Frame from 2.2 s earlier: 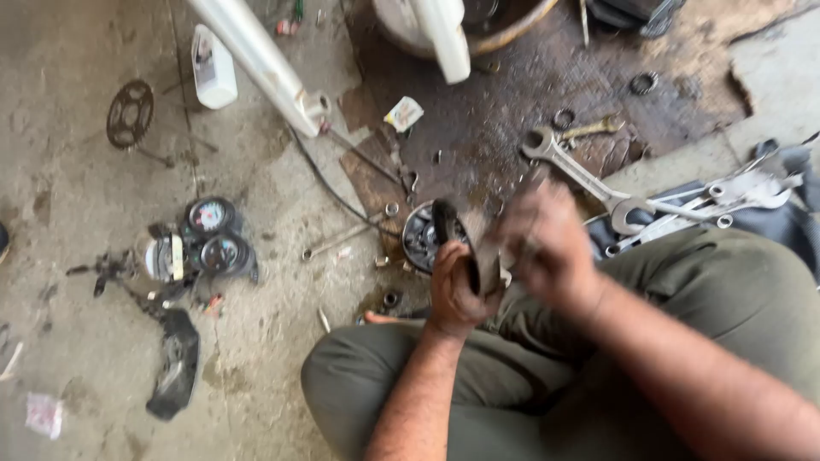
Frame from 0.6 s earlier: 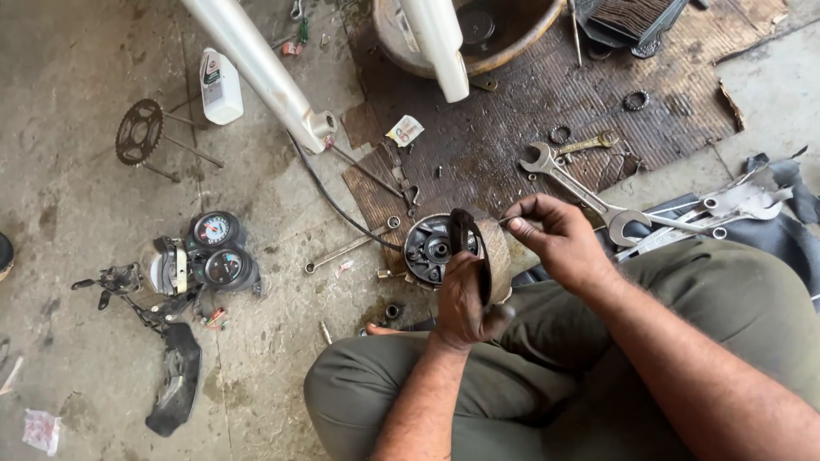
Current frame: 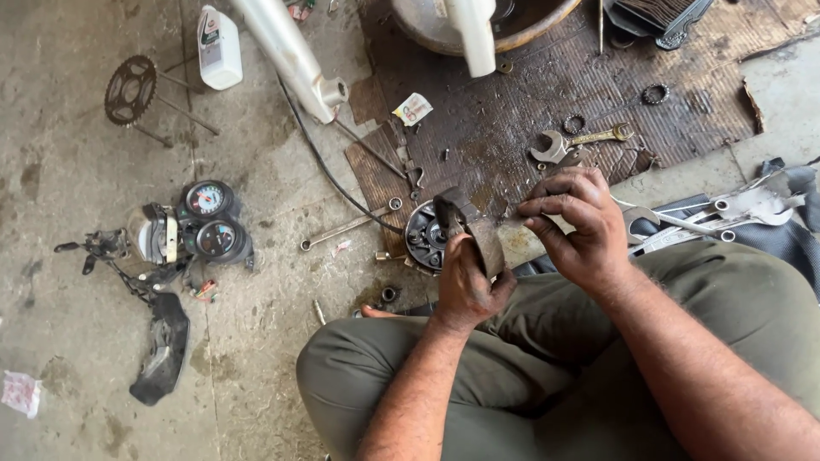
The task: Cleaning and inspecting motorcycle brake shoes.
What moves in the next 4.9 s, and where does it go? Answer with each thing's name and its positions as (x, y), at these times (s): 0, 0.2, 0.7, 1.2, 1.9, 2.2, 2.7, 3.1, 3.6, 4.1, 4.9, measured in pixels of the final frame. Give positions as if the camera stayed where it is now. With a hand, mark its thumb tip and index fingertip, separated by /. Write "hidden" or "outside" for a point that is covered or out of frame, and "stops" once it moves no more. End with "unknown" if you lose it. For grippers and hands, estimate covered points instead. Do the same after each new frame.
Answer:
brake shoe assembly: (474, 233) (461, 222) (472, 237) (463, 227) stops
flat metal file blade: (515, 215) (508, 230) (524, 214) (523, 209) (528, 208) (523, 218) (524, 219) (526, 213) (515, 224) (508, 229) (505, 233)
left hand: (502, 263)/(472, 240) (507, 267)/(500, 236) (508, 275)/(495, 253) (512, 261)/(485, 248) (511, 261)/(487, 251) (510, 263)/(488, 253) (507, 258)/(489, 242) (506, 260)/(483, 247) (510, 261)/(487, 247) (512, 260)/(488, 249) (515, 265)/(498, 249)
right hand: (521, 221)/(526, 207) (501, 260)/(496, 260) (512, 240)/(509, 233) (511, 238)/(516, 230) (520, 238)/(530, 227) (511, 248)/(516, 243) (514, 239)/(521, 231) (513, 242)/(521, 237) (505, 252)/(514, 256) (500, 264)/(506, 258) (494, 268)/(500, 259)

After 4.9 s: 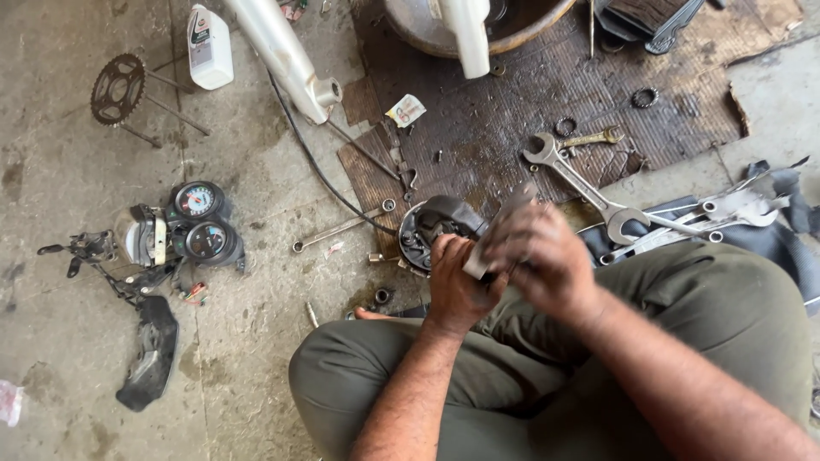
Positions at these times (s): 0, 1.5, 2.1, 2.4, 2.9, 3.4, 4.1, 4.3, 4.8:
flat metal file blade: (498, 230) (514, 217) (498, 231) stops
right hand: (488, 266)/(493, 257) (502, 246)/(509, 237) (487, 267)/(495, 259) (483, 273)/(487, 262) (485, 273)/(489, 260) (484, 273)/(490, 263) (483, 277)/(485, 264) (489, 267)/(493, 252) (487, 267)/(493, 256)

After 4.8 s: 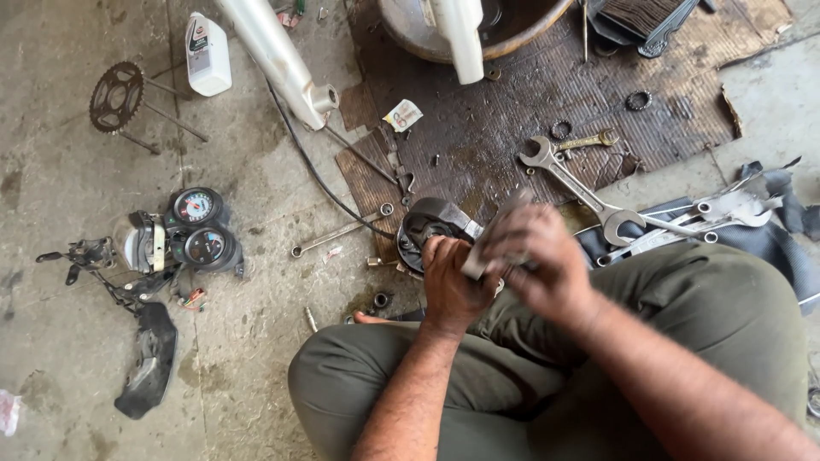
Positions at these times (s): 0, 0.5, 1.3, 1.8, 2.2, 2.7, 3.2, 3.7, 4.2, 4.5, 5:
flat metal file blade: (496, 233) (494, 235) (498, 229) (502, 228) (491, 240) (491, 238) (507, 217) (501, 221) (502, 225) (487, 240) (492, 232)
left hand: (500, 256)/(476, 255) (503, 266)/(479, 255) (495, 257)/(478, 250) (497, 256)/(474, 248) (499, 257)/(474, 256) (496, 257)/(479, 254) (492, 252)/(471, 233) (495, 255)/(483, 246) (501, 254)/(483, 244) (499, 258)/(481, 244) (503, 261)/(488, 244)
right hand: (485, 267)/(491, 256) (484, 271)/(487, 261) (488, 261)/(496, 253) (490, 258)/(499, 250) (480, 278)/(484, 267) (479, 279)/(483, 264) (492, 247)/(499, 239) (486, 251)/(494, 244) (488, 257)/(496, 247) (474, 280)/(478, 267) (480, 263)/(481, 255)

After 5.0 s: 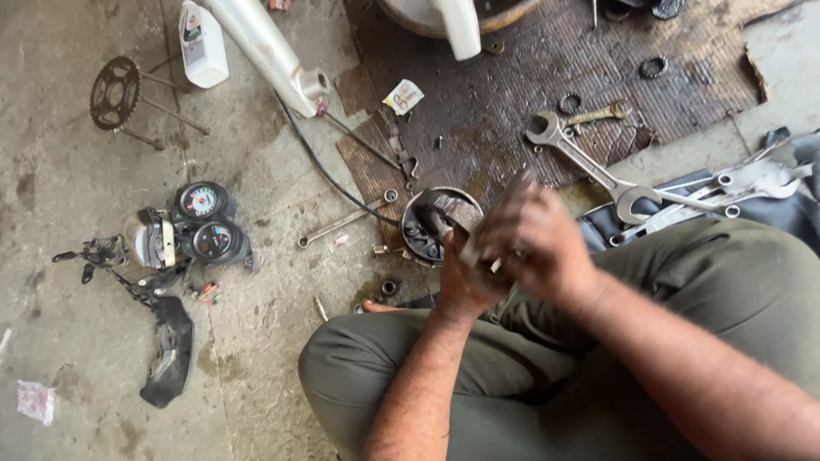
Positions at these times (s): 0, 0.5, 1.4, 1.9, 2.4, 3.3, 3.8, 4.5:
brake shoe assembly: (451, 228) (472, 232) (464, 238) (481, 224) (477, 233) (479, 230) (491, 232) (497, 237)
flat metal file blade: (496, 219) (516, 196) hidden hidden (535, 175) (531, 237) (526, 234) (530, 226)
left hand: (511, 247)/(494, 230) (514, 265)/(490, 221) (396, 216)/(435, 187) (463, 216)/(469, 210) (457, 218)/(484, 223) (464, 222)/(488, 249) (475, 229)/(505, 247) (480, 225)/(509, 249)
right hand: (485, 251)/(485, 244) (520, 194)/(526, 178) (482, 275)/(491, 212) (494, 257)/(506, 238) (537, 183)/(541, 180) (526, 218)/(524, 211) (520, 217)/(522, 212) (534, 208)/(538, 157)

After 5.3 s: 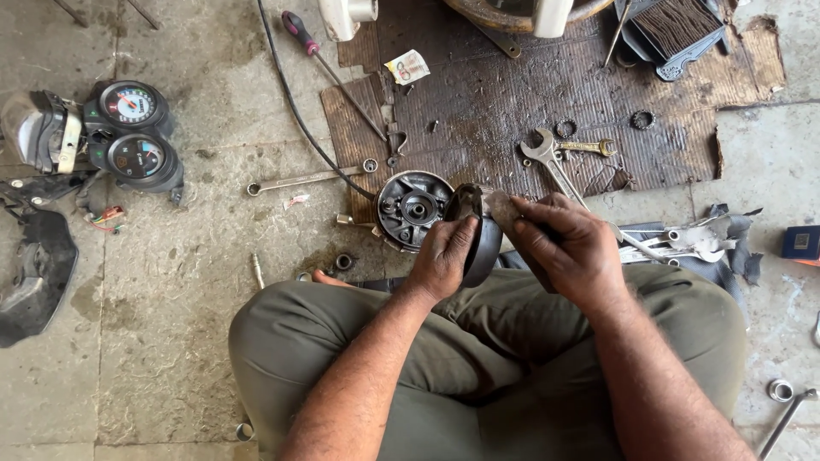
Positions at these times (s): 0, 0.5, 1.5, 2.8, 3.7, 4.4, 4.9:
brake shoe assembly: (477, 236) (470, 235) (462, 231) (431, 251) (434, 254) (433, 244) (435, 246)
flat metal file blade: (521, 238) (511, 231) (524, 208) (495, 246) (504, 237) (468, 266) (485, 257)
left hand: (469, 219)/(477, 254) (457, 221)/(478, 246) (454, 220)/(464, 250) (498, 247)/(474, 218) (501, 256)/(483, 229) (499, 253)/(475, 221) (503, 252)/(483, 226)
right hand: (520, 226)/(518, 199) (509, 229)/(505, 200) (528, 201)/(530, 171) (490, 280)/(494, 254) (505, 258)/(517, 243) (494, 273)/(492, 253) (485, 269)/(495, 261)

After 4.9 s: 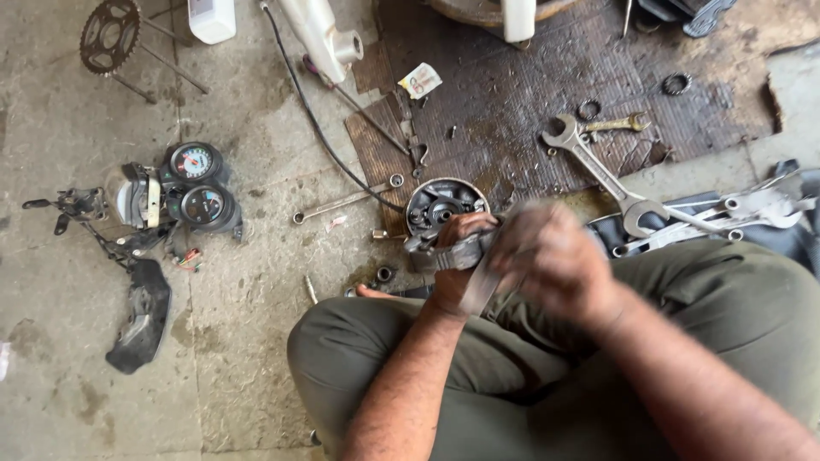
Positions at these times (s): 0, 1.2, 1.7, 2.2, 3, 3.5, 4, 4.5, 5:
brake shoe assembly: (451, 252) (471, 245) (478, 233) stops
flat metal file blade: (493, 262) (584, 171) (537, 227) (539, 213) (529, 227) (531, 221) (523, 222) stops
left hand: (521, 251)/(496, 228) (513, 242)/(501, 223) (525, 259)/(506, 236) (524, 269)/(510, 245) (522, 267)/(506, 245) (516, 270)/(509, 243) (511, 269)/(504, 252) stops
right hand: (496, 273)/(502, 266) (579, 174)/(585, 168) (545, 218)/(542, 212) (550, 203)/(543, 201) (548, 206)/(535, 212) (545, 210)/(541, 204) (536, 215)/(533, 208) stops

